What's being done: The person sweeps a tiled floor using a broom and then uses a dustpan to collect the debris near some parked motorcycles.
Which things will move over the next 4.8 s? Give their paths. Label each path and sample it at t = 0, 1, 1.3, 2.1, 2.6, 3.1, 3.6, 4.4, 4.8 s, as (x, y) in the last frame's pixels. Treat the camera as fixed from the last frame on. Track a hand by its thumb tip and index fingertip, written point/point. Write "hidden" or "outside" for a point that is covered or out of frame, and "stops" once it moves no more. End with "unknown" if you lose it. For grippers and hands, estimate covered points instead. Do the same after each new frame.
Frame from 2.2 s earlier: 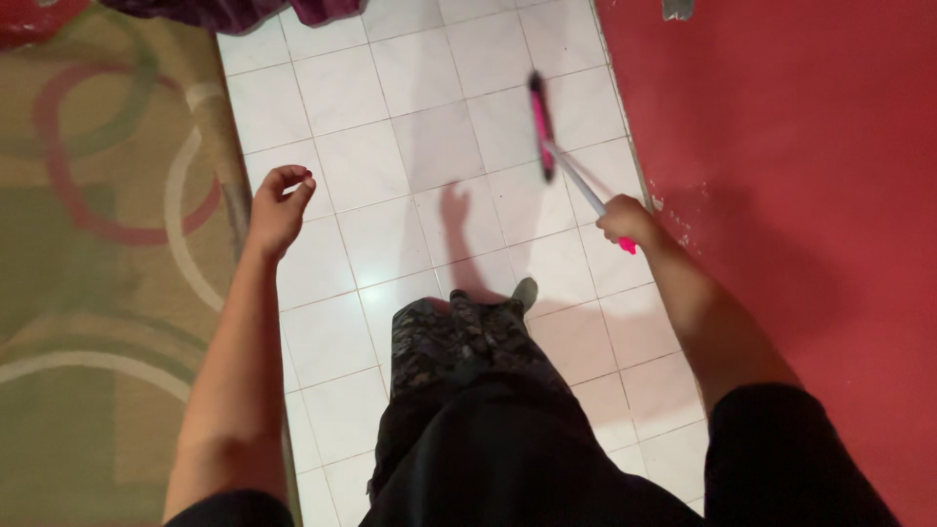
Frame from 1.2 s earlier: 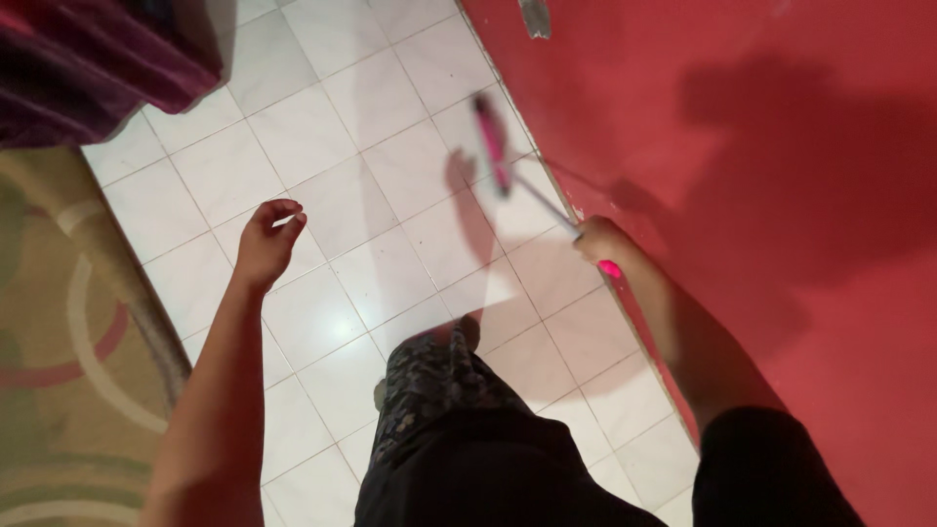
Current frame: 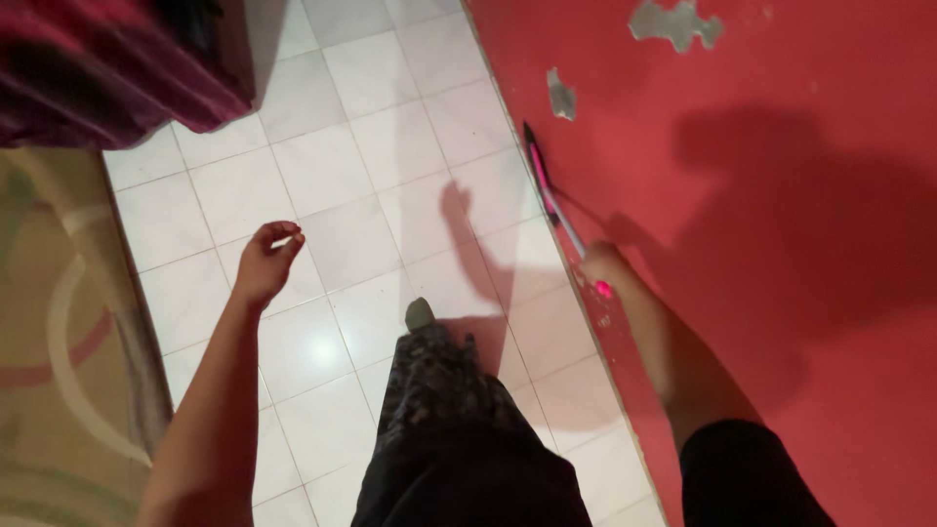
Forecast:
pink broom with black bristles: (567, 224) (521, 141) (411, 173) (508, 101) (384, 117) (487, 11) (405, 75) outside (328, 81)
left hand: (301, 235)/(295, 229) (255, 180)/(251, 180) (226, 197)/(223, 197) (214, 150)/(209, 151) (262, 105)/(254, 110) (285, 65)/(277, 71) (273, 95)/(265, 101) (229, 129)/(222, 136) (188, 154)/(183, 162)
right hand: (578, 268)/(583, 274) (546, 185)/(549, 190) (458, 205)/(464, 207) (523, 134)/(530, 138) (447, 128)/(446, 132) (533, 33)/(535, 38) (452, 91)/(451, 91) (485, 19)/(492, 26) (376, 78)/(379, 80)

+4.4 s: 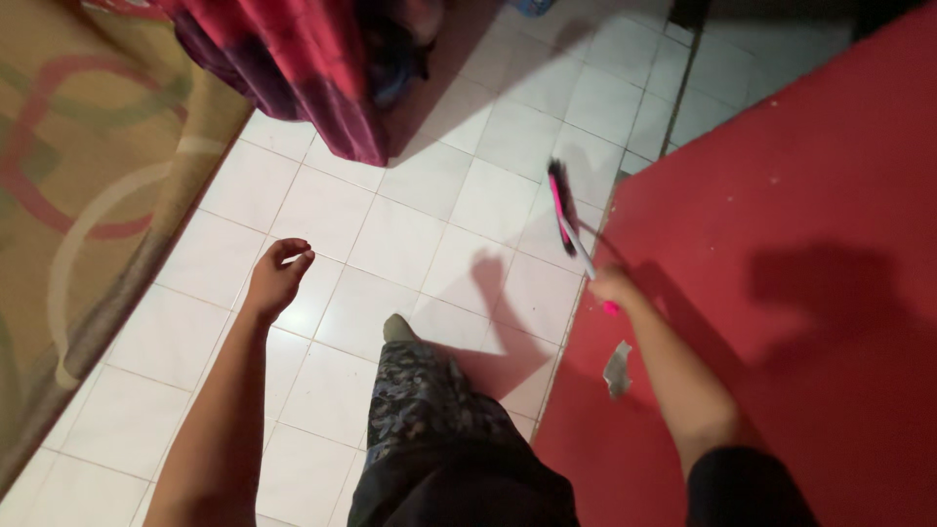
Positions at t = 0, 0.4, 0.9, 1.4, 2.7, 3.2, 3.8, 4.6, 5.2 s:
pink broom with black bristles: (577, 246) (433, 234) (358, 171) (283, 159) (276, 171) (290, 231) (266, 282) (259, 356) (348, 424)
left hand: (310, 253)/(304, 246) (266, 242)/(260, 238) (173, 240)/(170, 239) (146, 276)/(145, 279) (191, 356)/(187, 363) (238, 404)/(234, 413) (235, 444)/(230, 449) outside outside
right hand: (592, 286)/(593, 293) (470, 263)/(471, 265) (417, 191)/(410, 189) (341, 183)/(342, 183) (328, 143)/(330, 150) (320, 186)/(316, 188) (304, 224)/(296, 226) (292, 296)/(294, 288) (357, 366)/(359, 361)

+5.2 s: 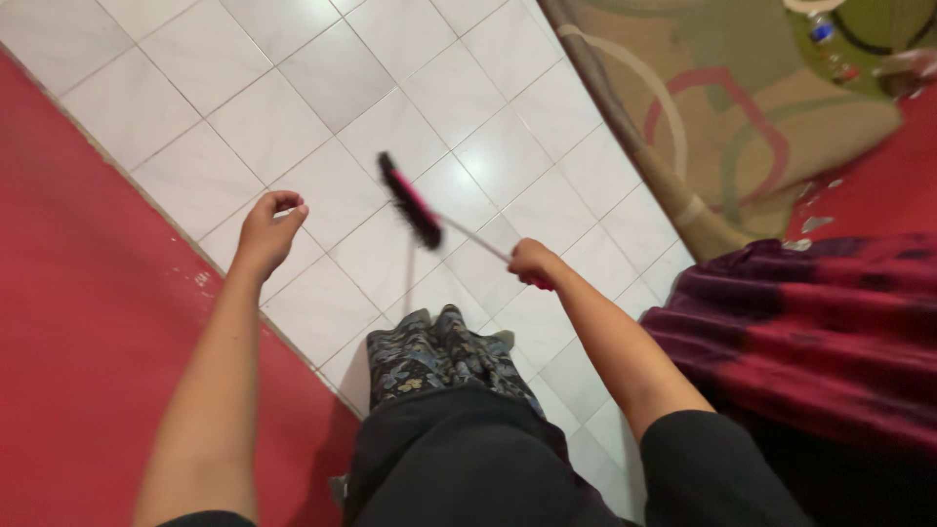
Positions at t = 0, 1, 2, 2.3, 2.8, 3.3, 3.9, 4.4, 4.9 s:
pink broom with black bristles: (467, 233) (508, 178) (453, 343) (442, 305) (496, 426) (514, 464) (512, 420) (549, 463) (492, 378)
left hand: (304, 208)/(297, 200) (323, 201)/(308, 197) (371, 399)/(356, 397) (411, 526)/(394, 525) outside outside outside outside outside
right hand: (514, 267)/(514, 269) (555, 194)/(561, 198) (506, 304)/(497, 302) (510, 285)/(509, 278) (530, 380)/(535, 377) (545, 415)/(538, 411) (545, 371)/(542, 367) (570, 413)/(561, 421) (536, 349)/(539, 342)

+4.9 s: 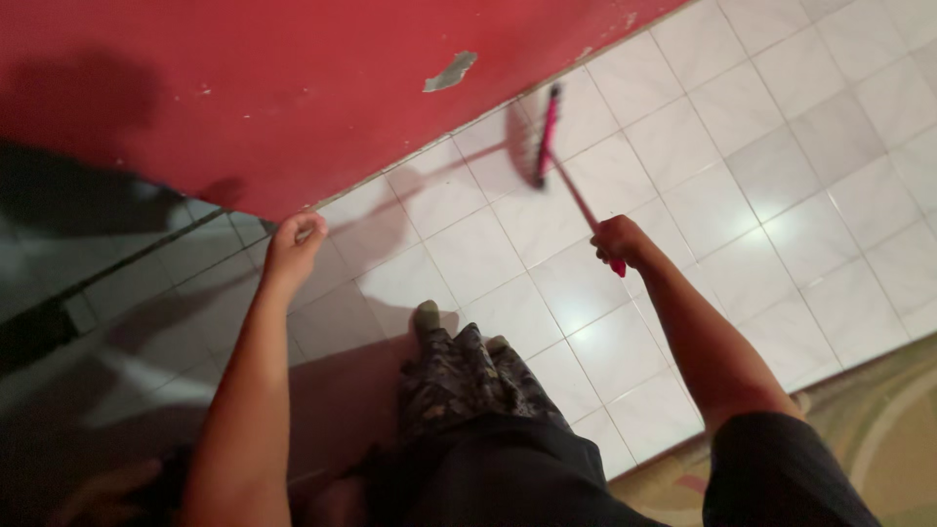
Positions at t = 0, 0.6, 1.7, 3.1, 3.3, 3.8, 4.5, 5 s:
pink broom with black bristles: (572, 192) (409, 234) (562, 254) (701, 256) (710, 252) (742, 336) (710, 327) (774, 224)
left hand: (322, 227)/(321, 225) (317, 204)/(313, 197) (416, 140)/(416, 131) (550, 137)/(547, 127) (605, 138)/(603, 127) (687, 163)/(680, 152) (763, 157)/(761, 150) (716, 44)/(710, 40)
right hand: (593, 241)/(594, 249) (467, 259)/(463, 259) (590, 313)/(587, 318) (696, 314)/(688, 317) (697, 318)/(689, 315) (742, 385)/(731, 387) (714, 386)/(709, 382) (755, 285)/(745, 289)

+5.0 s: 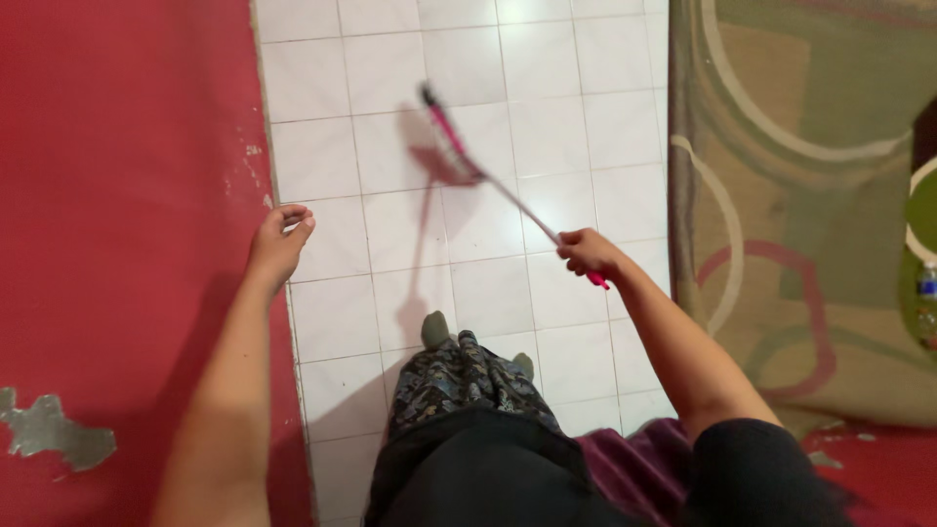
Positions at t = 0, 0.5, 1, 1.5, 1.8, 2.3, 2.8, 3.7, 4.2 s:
pink broom with black bristles: (511, 199) (433, 250) (495, 181) (333, 251) (398, 181) (560, 102) (475, 156) (582, 228) (627, 236)
left hand: (310, 221)/(304, 212) (283, 230)/(277, 222) (245, 224)/(240, 215) (210, 255)/(204, 247) (218, 238)/(212, 233) (278, 138)/(271, 131) (325, 105)/(318, 98) (432, 90)/(430, 84) (394, 96)/(394, 88)
right hand: (559, 250)/(559, 255) (497, 273)/(492, 267) (538, 220)/(539, 225) (396, 248)/(394, 253) (456, 186)/(462, 195) (580, 148)/(581, 158) (546, 183)/(535, 181) (629, 285)/(623, 277) (614, 296)/(610, 301)

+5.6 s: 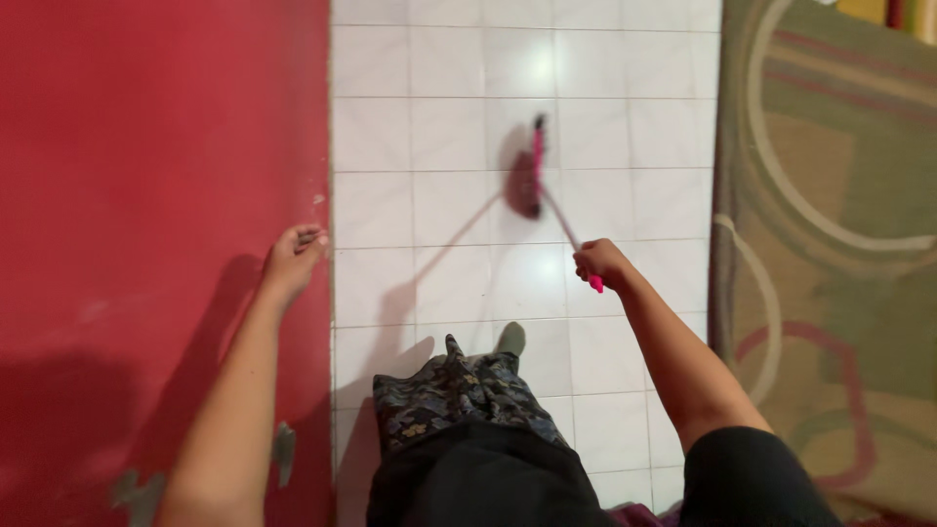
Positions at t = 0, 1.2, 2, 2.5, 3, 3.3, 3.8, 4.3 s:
pink broom with black bristles: (558, 214) (660, 246) (525, 177) (430, 196) (561, 117) (452, 130) (496, 151) (564, 126)
left hand: (325, 237)/(320, 228) (490, 170)/(480, 162) (360, 219)/(350, 213) (309, 199)/(303, 195) (317, 110)/(310, 105) (327, 101)/(321, 97) (318, 113)/(312, 108) (357, 86)/(354, 80)
right hand: (576, 259)/(575, 266) (714, 291)/(704, 287) (587, 203)/(580, 202) (485, 205)/(479, 210) (584, 156)/(583, 162) (510, 164)/(507, 165) (543, 175)/(538, 178) (590, 171)/(588, 175)

